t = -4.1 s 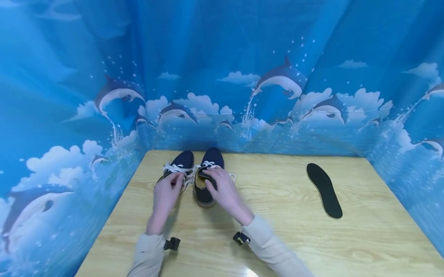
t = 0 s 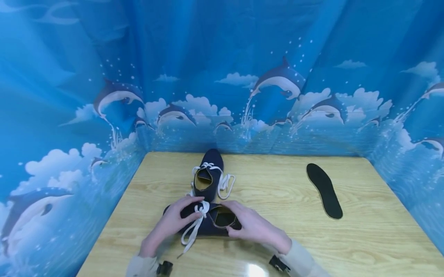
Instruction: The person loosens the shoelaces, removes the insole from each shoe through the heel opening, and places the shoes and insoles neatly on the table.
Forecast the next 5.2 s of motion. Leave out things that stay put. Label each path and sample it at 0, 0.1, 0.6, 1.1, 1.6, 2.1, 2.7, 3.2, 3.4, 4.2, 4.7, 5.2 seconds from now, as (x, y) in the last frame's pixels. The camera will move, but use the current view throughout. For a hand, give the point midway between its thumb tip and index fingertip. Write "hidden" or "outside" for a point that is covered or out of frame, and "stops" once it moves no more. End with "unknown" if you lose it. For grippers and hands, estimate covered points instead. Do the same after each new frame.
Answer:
navy canvas shoe with white laces: (202, 219) (202, 219) (207, 220) (221, 221) (230, 222) (237, 220) (243, 218) (248, 216) (249, 216) (253, 215) (257, 210) (256, 206)
left hand: (202, 206) (204, 210) (214, 214) (227, 214) (235, 214) (241, 212) (248, 209) (241, 207) (241, 214) (249, 212) (251, 205) (251, 203)
right hand: (222, 215) (220, 215) (226, 215) (241, 215) (250, 215) (257, 212) (263, 211) (268, 209) (268, 209) (271, 210) (275, 205) (274, 201)

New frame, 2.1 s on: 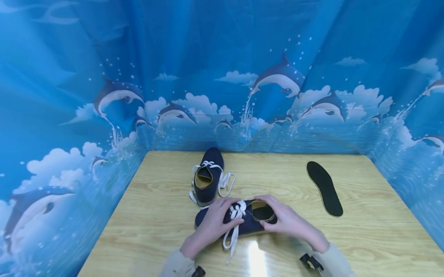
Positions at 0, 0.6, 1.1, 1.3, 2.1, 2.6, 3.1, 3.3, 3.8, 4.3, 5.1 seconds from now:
navy canvas shoe with white laces: (237, 218) (243, 216) (248, 214) (249, 214) (253, 213) (257, 208) stops
left hand: (241, 210) (248, 207) (241, 205) (241, 212) (249, 210) (251, 203) (251, 201) (251, 201) (252, 200) (255, 198) (253, 196)
right hand: (257, 210) (263, 209) (268, 207) (268, 207) (271, 208) (275, 203) (274, 200) (273, 200) (272, 200) (265, 193) (267, 193)

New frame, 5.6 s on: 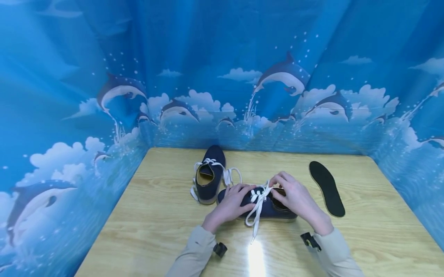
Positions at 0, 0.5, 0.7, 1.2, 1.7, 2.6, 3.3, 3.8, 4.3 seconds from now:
right hand: (270, 190) (273, 187) (275, 181) (280, 179) (266, 195) (271, 192) (266, 196) (269, 194) (276, 192)

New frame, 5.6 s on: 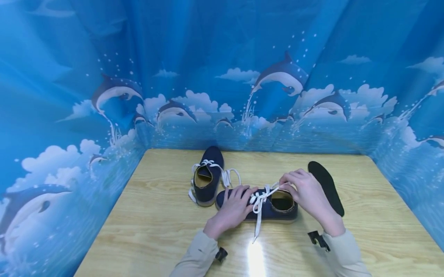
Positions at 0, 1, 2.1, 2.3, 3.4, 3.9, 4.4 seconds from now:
right hand: (280, 188) (268, 195) (264, 198) (268, 195) (264, 196) (276, 187) (280, 185)

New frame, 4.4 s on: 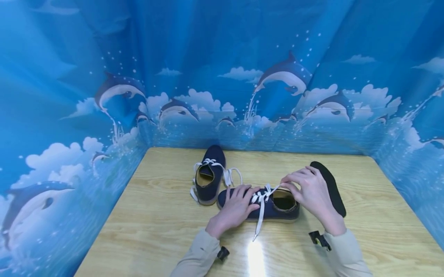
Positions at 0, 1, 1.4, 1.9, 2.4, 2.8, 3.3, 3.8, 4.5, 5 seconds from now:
right hand: (282, 184) (279, 177) (276, 179) (274, 187) (277, 181) (264, 198) (269, 192) (266, 197) stops

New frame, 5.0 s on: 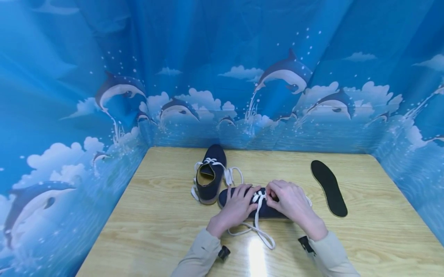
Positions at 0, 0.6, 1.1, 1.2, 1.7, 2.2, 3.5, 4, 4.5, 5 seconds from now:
right hand: (270, 196) (272, 189) (267, 191) (270, 189) (269, 189) (270, 188) (277, 180) (272, 183) (265, 187) (279, 175)

